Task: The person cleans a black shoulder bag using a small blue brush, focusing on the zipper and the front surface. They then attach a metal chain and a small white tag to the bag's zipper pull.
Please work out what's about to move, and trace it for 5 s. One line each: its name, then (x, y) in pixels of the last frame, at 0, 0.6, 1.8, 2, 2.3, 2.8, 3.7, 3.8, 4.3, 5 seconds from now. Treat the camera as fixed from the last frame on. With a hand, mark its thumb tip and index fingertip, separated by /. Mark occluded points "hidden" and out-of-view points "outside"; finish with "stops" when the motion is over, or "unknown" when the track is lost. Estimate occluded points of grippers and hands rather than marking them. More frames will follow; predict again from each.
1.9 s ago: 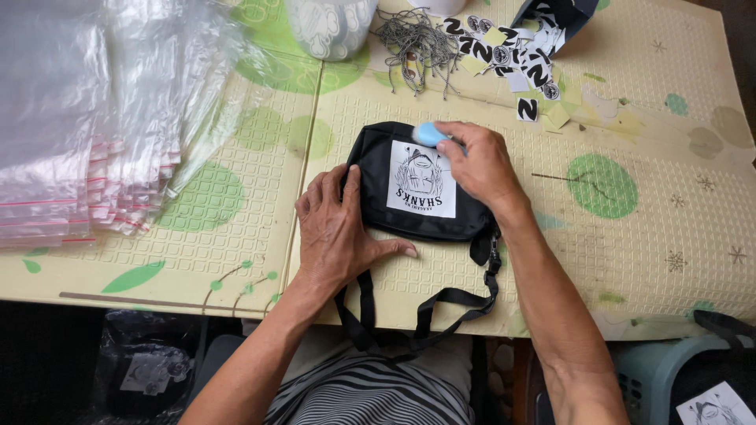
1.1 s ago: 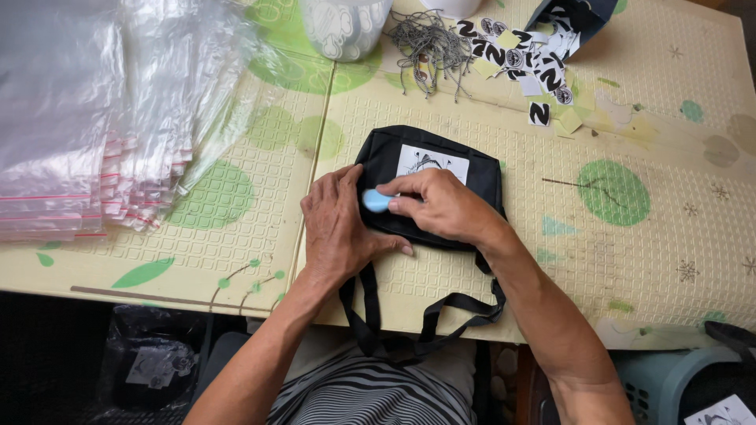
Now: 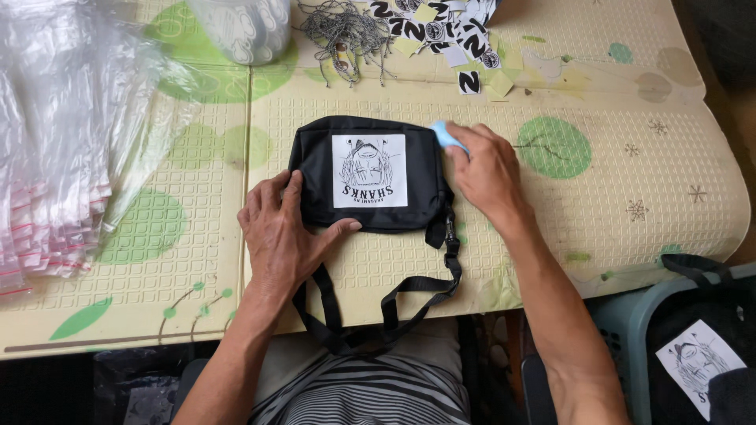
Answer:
small blue brush: (455, 144) (457, 239) (360, 215) (328, 222) (424, 238) (353, 292) (332, 205) (304, 210) (306, 241) (480, 212)
left hand: (358, 224)/(298, 174) (336, 201)/(325, 204) (335, 171)/(324, 185) (334, 176)/(324, 186) (335, 184)/(326, 192) (302, 141)/(335, 176) (257, 225)/(278, 198) (257, 226)/(278, 197) (252, 226)/(279, 200) (297, 233)/(280, 192)
right hand: (450, 150)/(443, 131) (457, 250)/(458, 227) (362, 228)/(356, 209) (326, 229)/(319, 216) (437, 258)/(422, 244) (353, 295)/(331, 278) (340, 211)/(325, 195) (312, 221)/(297, 204) (316, 252)/(301, 247) (481, 223)/(485, 207)

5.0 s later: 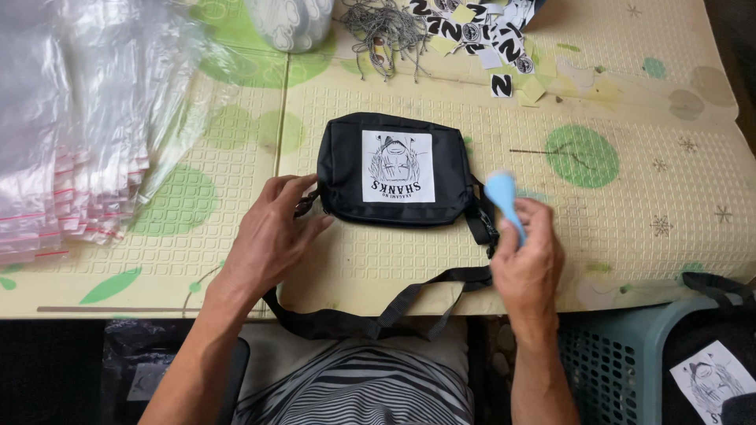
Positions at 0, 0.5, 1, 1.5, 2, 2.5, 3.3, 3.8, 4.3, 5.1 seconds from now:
black shoulder bag with white patch: (395, 169) (398, 169) (411, 159) (405, 159) (403, 161) (402, 160) (397, 154) (390, 165) (386, 163) (390, 168)
small blue brush: (510, 213) (531, 219) (537, 223) stops
left hand: (330, 218)/(316, 176) (368, 199)/(366, 203) (390, 168)/(377, 167) (383, 171)/(375, 170) (383, 172)/(374, 175) (383, 181)/(373, 185) (391, 192)/(386, 193) (372, 216)/(368, 207) (415, 195)/(414, 191) (410, 187)/(399, 181)
right hand: (511, 223)/(516, 207) (522, 216)/(532, 206) (365, 215)/(363, 212) (411, 216)/(416, 207) (360, 239)/(364, 239) (347, 214)/(354, 220) (384, 217)/(390, 229) (391, 230)/(393, 228) (466, 223)/(476, 213) (464, 192)/(480, 170)

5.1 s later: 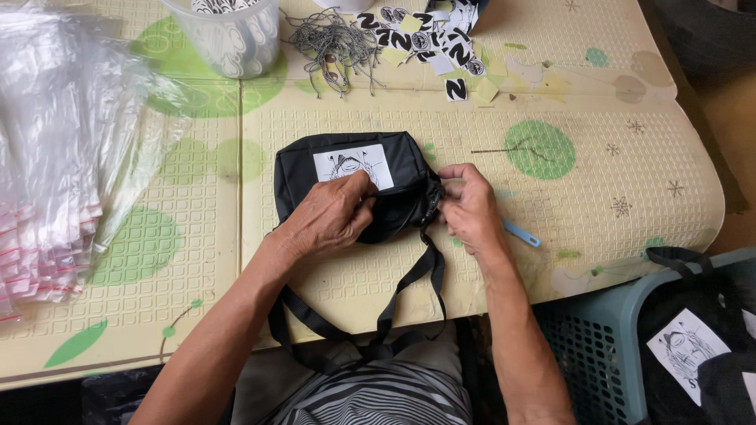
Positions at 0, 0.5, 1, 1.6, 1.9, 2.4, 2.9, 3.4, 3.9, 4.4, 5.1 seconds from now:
left hand: (375, 202)/(364, 198) (374, 207)/(366, 201) (375, 209)/(367, 204) (374, 207)/(366, 201) (375, 210)/(368, 204) (369, 213)/(381, 211) (380, 215)/(381, 197) (308, 259)/(259, 239) (207, 311)/(195, 290) (167, 343)/(140, 315) (211, 338)/(205, 316)
right hand: (430, 199)/(443, 176) (454, 205)/(459, 190) (427, 207)/(440, 196) (403, 214)/(402, 214) (406, 201)/(425, 203) (415, 188)/(422, 184) (416, 200)/(424, 187) (409, 210)/(407, 198) (405, 213)/(407, 200) stops

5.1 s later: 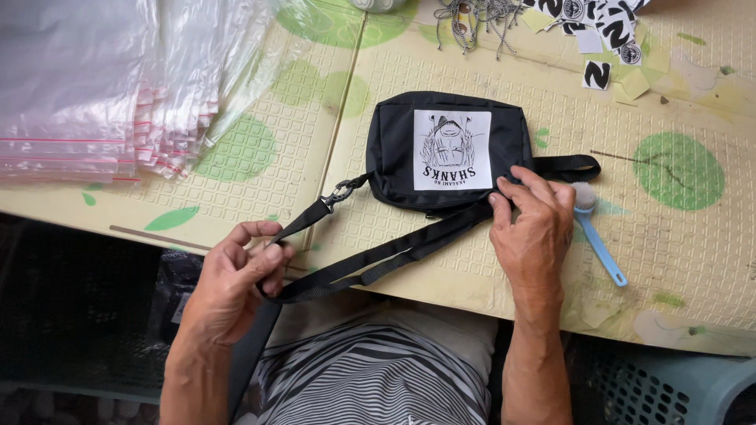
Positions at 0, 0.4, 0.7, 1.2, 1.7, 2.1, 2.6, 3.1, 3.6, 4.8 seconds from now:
left hand: (279, 249)/(278, 228) (270, 262)/(278, 245) (290, 265)/(291, 247) (312, 285)/(312, 291) (245, 262)/(232, 236) (204, 198)/(182, 170) (222, 148)/(194, 147) (243, 118)/(218, 131) (226, 132)/(245, 107) (216, 205)/(202, 170)
right hand: (493, 193)/(499, 180) (497, 195)/(498, 180) (494, 194)/(497, 181) (495, 194)/(496, 181) (497, 193)/(498, 181) (496, 191)/(498, 179) (483, 195)/(499, 180) (479, 193)/(497, 180) (460, 183)/(482, 167) (463, 167)/(464, 153)

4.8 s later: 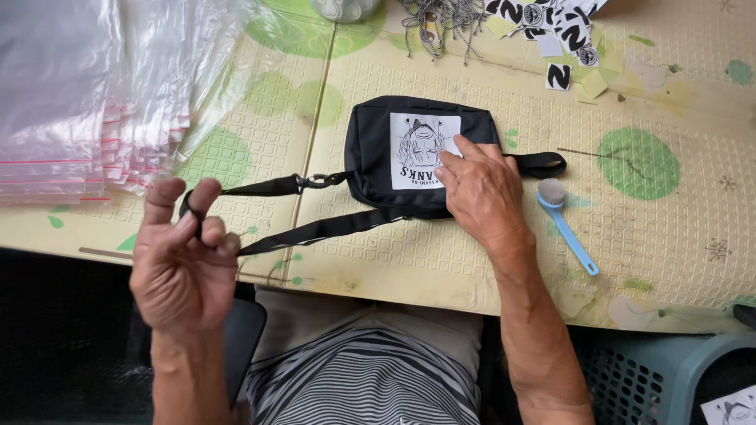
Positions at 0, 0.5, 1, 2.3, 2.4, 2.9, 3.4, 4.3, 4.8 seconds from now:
left hand: (192, 221)/(175, 186) (167, 291)/(176, 270) (229, 308)/(214, 303) (445, 195)/(444, 180) (444, 195)/(447, 169) (441, 169)/(442, 163) (437, 165)/(441, 166) (444, 180)/(447, 171) (441, 184)/(449, 158)
right hand: (438, 170)/(439, 157) (445, 156)/(442, 150) (453, 164)/(454, 146) (486, 166)/(505, 150) (494, 169)/(507, 149) (461, 192)/(466, 186) (433, 193)/(426, 194) (485, 168)/(493, 138) (489, 175)/(498, 144)

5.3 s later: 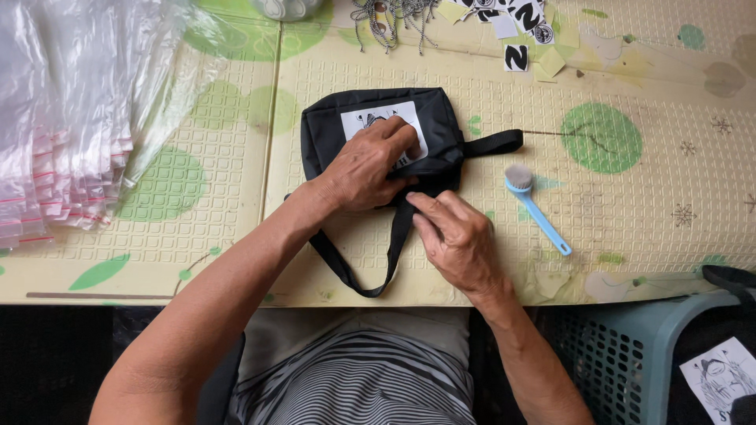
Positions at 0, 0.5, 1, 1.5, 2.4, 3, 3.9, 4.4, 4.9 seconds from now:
left hand: (417, 179)/(413, 155) (403, 181)/(406, 161) (409, 181)/(410, 162) (413, 180)/(415, 160) (413, 176)/(421, 159) (435, 184)/(450, 158) (434, 170)/(451, 153) (433, 167)/(452, 154) (431, 164)/(452, 153)
right hand: (417, 215)/(408, 200) (426, 182)/(433, 172) (430, 144)/(447, 123) (455, 169)/(452, 126) (443, 179)/(459, 172) (458, 165)/(479, 169) (392, 209)/(396, 209) (380, 209)/(392, 208) (421, 197)/(431, 209)

